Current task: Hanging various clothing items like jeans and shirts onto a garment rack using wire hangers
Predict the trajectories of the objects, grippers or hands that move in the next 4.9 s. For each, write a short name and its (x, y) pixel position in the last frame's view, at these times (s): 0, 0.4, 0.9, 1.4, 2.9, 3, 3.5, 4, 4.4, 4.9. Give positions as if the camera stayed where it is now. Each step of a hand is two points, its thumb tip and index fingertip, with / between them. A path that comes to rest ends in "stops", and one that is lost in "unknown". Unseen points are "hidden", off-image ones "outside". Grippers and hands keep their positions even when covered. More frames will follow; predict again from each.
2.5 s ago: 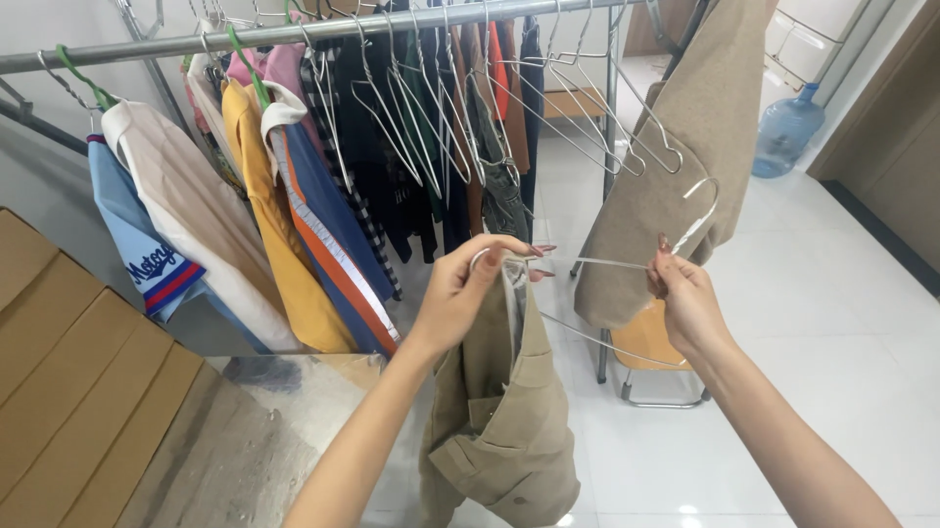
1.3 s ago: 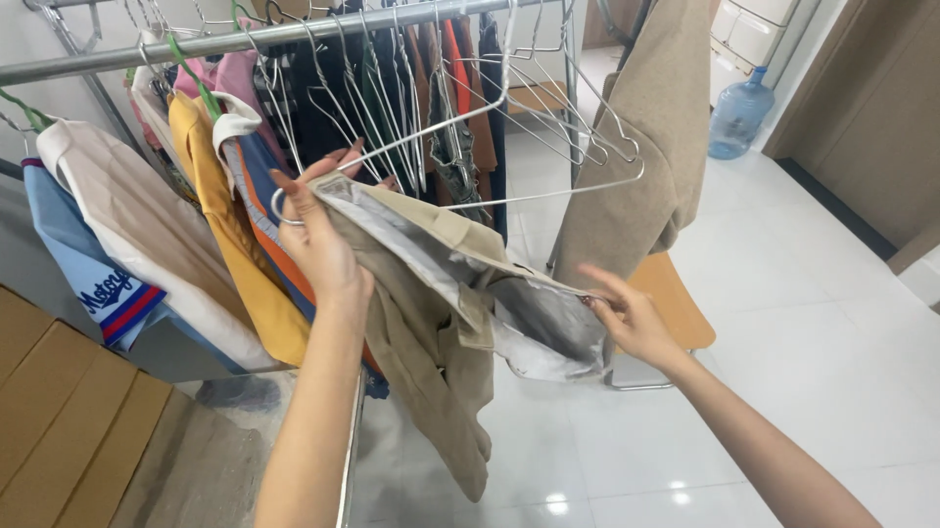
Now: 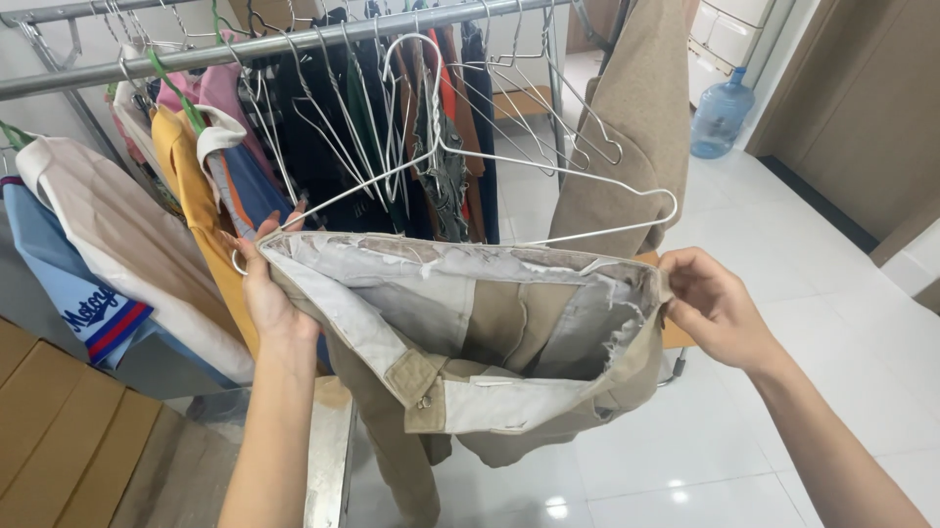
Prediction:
khaki trousers: (470, 359) (495, 352) (506, 352) (508, 392) (554, 403) (544, 386) (485, 286) (490, 204) (496, 233) (432, 244)
white wire hanger: (448, 191) (472, 193) (464, 209) (441, 252) (526, 272) (520, 264) (483, 137) (467, 75) (469, 102) hidden
left hand: (240, 239)/(274, 222) (267, 246)/(300, 230) (270, 256)/(302, 244) (262, 264)/(288, 265) (422, 250)/(424, 238) (423, 244)/(430, 234) (437, 212)/(439, 199) (470, 192)/(479, 197) (463, 205)/(472, 194) (291, 334)/(322, 330)
right hand: (664, 308)/(652, 277) (687, 243)/(731, 209) (676, 246)/(683, 230) (676, 322)/(661, 335) (580, 363)/(563, 346) (555, 336)/(545, 331) (506, 227)/(493, 208) (491, 146)/(475, 133) (481, 163)/(473, 144) (385, 232)/(371, 216)

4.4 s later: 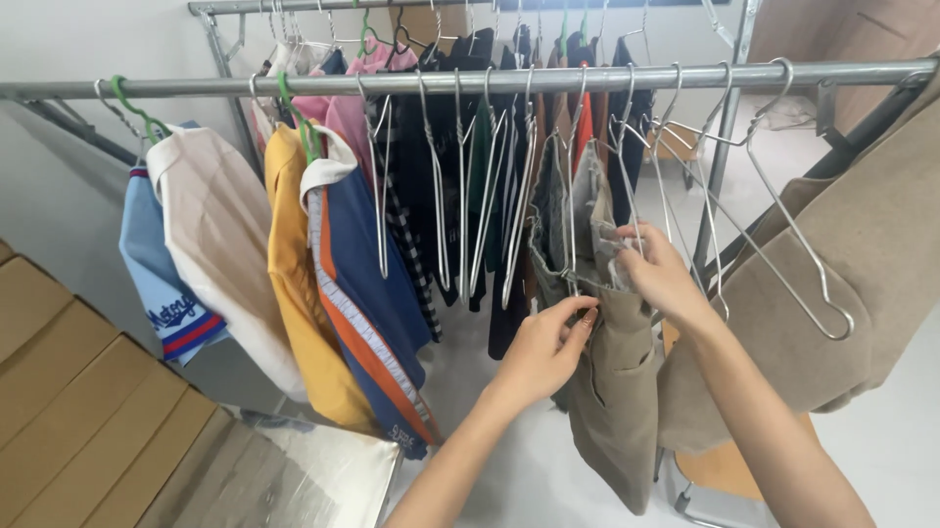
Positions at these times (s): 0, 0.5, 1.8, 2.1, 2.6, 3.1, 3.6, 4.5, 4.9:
khaki trousers: (614, 359) (691, 366) stops
white wire hanger: (623, 183) hidden hidden hidden hidden hidden hidden hidden (669, 230)
left hand: (582, 322)/(596, 307) (321, 481)/(362, 476) outside outside outside outside outside outside outside
right hand: (617, 264)/(612, 233) (473, 373)/(460, 348) outside outside outside outside outside outside/(650, 507) outside/(822, 460)

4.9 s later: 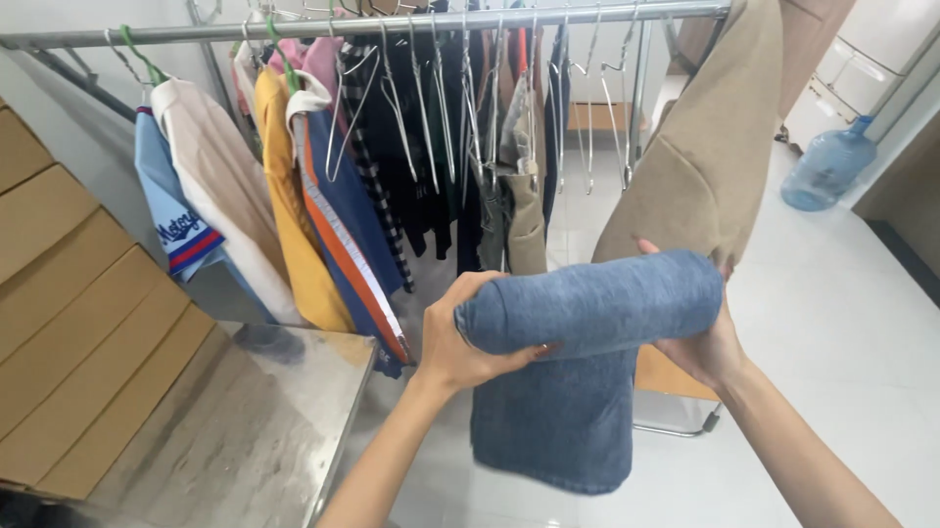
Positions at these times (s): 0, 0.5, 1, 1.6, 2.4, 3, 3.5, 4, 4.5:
blue jeans: (585, 330) (595, 321) (605, 304) (603, 326) (579, 323) (582, 349) (579, 336) (573, 346) (585, 356)
left hand: (544, 352)/(507, 281) (553, 257)/(543, 264) (513, 328)/(494, 217) (554, 319)/(581, 285) (531, 235)/(525, 262) (544, 315)/(589, 272) (549, 232)/(523, 250) (557, 232)/(534, 220) (585, 311)/(574, 301)
right hand: (701, 272)/(649, 268) (651, 331)/(664, 255) (691, 251)/(691, 241) (668, 272)/(656, 286) (641, 316)/(650, 263) (644, 271)/(641, 247) (619, 323)/(676, 233) (657, 291)/(659, 274) (616, 296)/(616, 280)

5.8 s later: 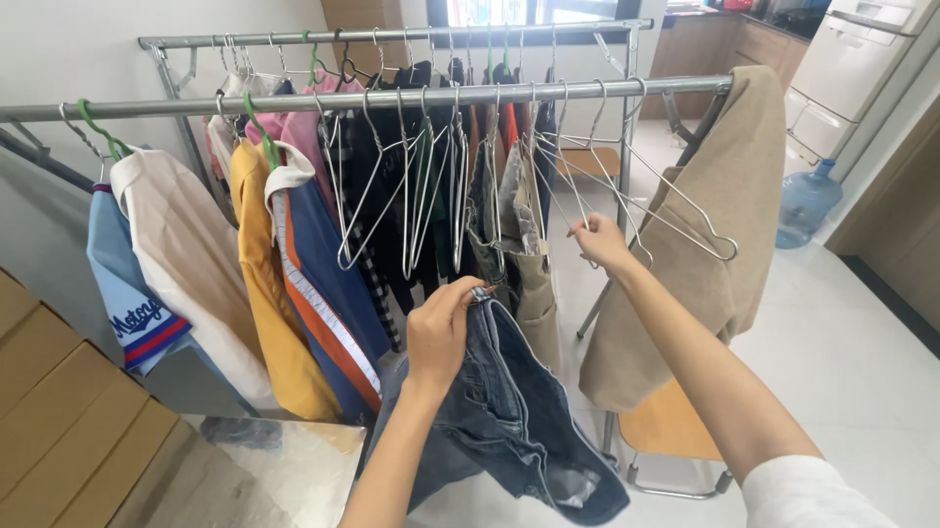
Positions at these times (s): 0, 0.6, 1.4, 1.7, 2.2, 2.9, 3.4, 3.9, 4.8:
blue jeans: (492, 418) (537, 413) (514, 482) (498, 483) (552, 491) (600, 506) (583, 458) (556, 457) (596, 470)
white wire hanger: (566, 183) (678, 270) (803, 467) (792, 464) (819, 504) outside (799, 393) (662, 295) (728, 349)
left hand: (468, 289)/(484, 286) (459, 285)/(481, 277) (477, 298)/(508, 301) (478, 313)/(502, 322) (514, 331)/(529, 332) (527, 336)/(548, 340) (512, 291)/(534, 298) (429, 258)/(448, 267) (388, 297)/(418, 303)
right hand: (576, 236)/(570, 230) (720, 309)/(695, 291) (905, 497)/(850, 498) (868, 439)/(807, 429) (776, 364)/(758, 407) (814, 344)/(799, 401) (711, 419)/(724, 394) (816, 465)/(750, 472) (841, 379)/(929, 343)

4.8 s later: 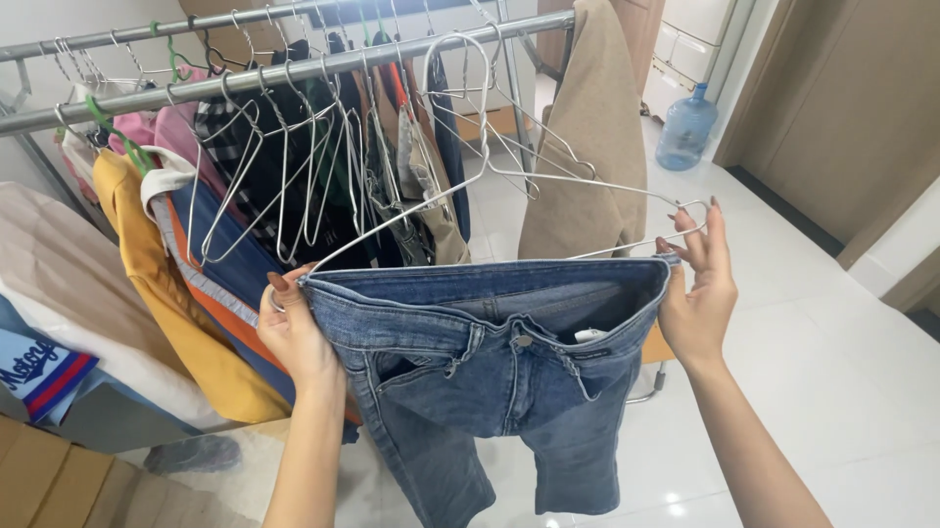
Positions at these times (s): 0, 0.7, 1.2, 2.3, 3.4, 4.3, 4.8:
blue jeans: (492, 374) (477, 367) (467, 395) (580, 406) (495, 197) (481, 229) (481, 229)
white wire hanger: (492, 217) (443, 243) (443, 275) (550, 295) (474, 108) (448, 117) hidden
left hand: (272, 269)/(308, 271) (250, 291)/(292, 280) (256, 280)/(304, 277) (470, 251)/(470, 240) (465, 207)/(475, 206) (408, 237)/(421, 230) outside/(217, 521)
right hand: (669, 251)/(718, 206) (645, 256)/(639, 242) (617, 325)/(593, 311) (583, 349)/(559, 331) (479, 131)/(460, 119) (487, 161)/(473, 134) (362, 366)/(340, 365)

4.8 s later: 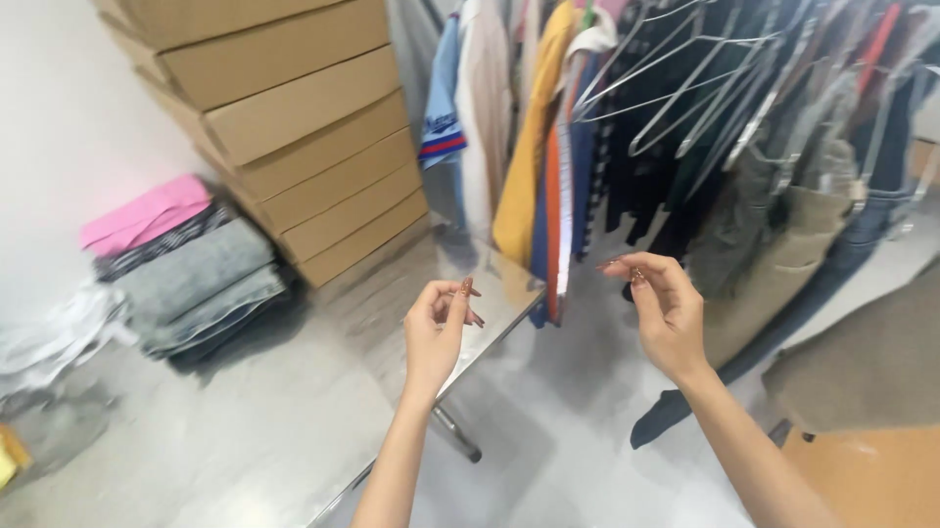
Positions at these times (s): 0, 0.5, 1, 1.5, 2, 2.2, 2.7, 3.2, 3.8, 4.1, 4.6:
light acid-wash jeans: (198, 286) (198, 286) (198, 286) (211, 280) (213, 281) (203, 285) (156, 317) (210, 318) (454, 390) (568, 433) (753, 475)
left hand: (468, 292)/(473, 290) (195, 396)/(226, 387) (83, 371)/(115, 364) (149, 313)/(130, 330) (178, 301)/(156, 325) (157, 298)/(138, 326) (120, 349)/(81, 370) (133, 337)/(69, 321) (249, 337)/(374, 261) (485, 345)/(503, 305) (657, 337)/(672, 332)
right hand: (634, 278)/(621, 262) (390, 314)/(377, 298) (306, 272)/(307, 269) (261, 251)/(293, 243) (260, 253)/(279, 253) (256, 264)/(279, 252) (180, 304)/(220, 273) (313, 351)/(335, 274) (639, 412)/(625, 396) (769, 479)/(769, 390) outside

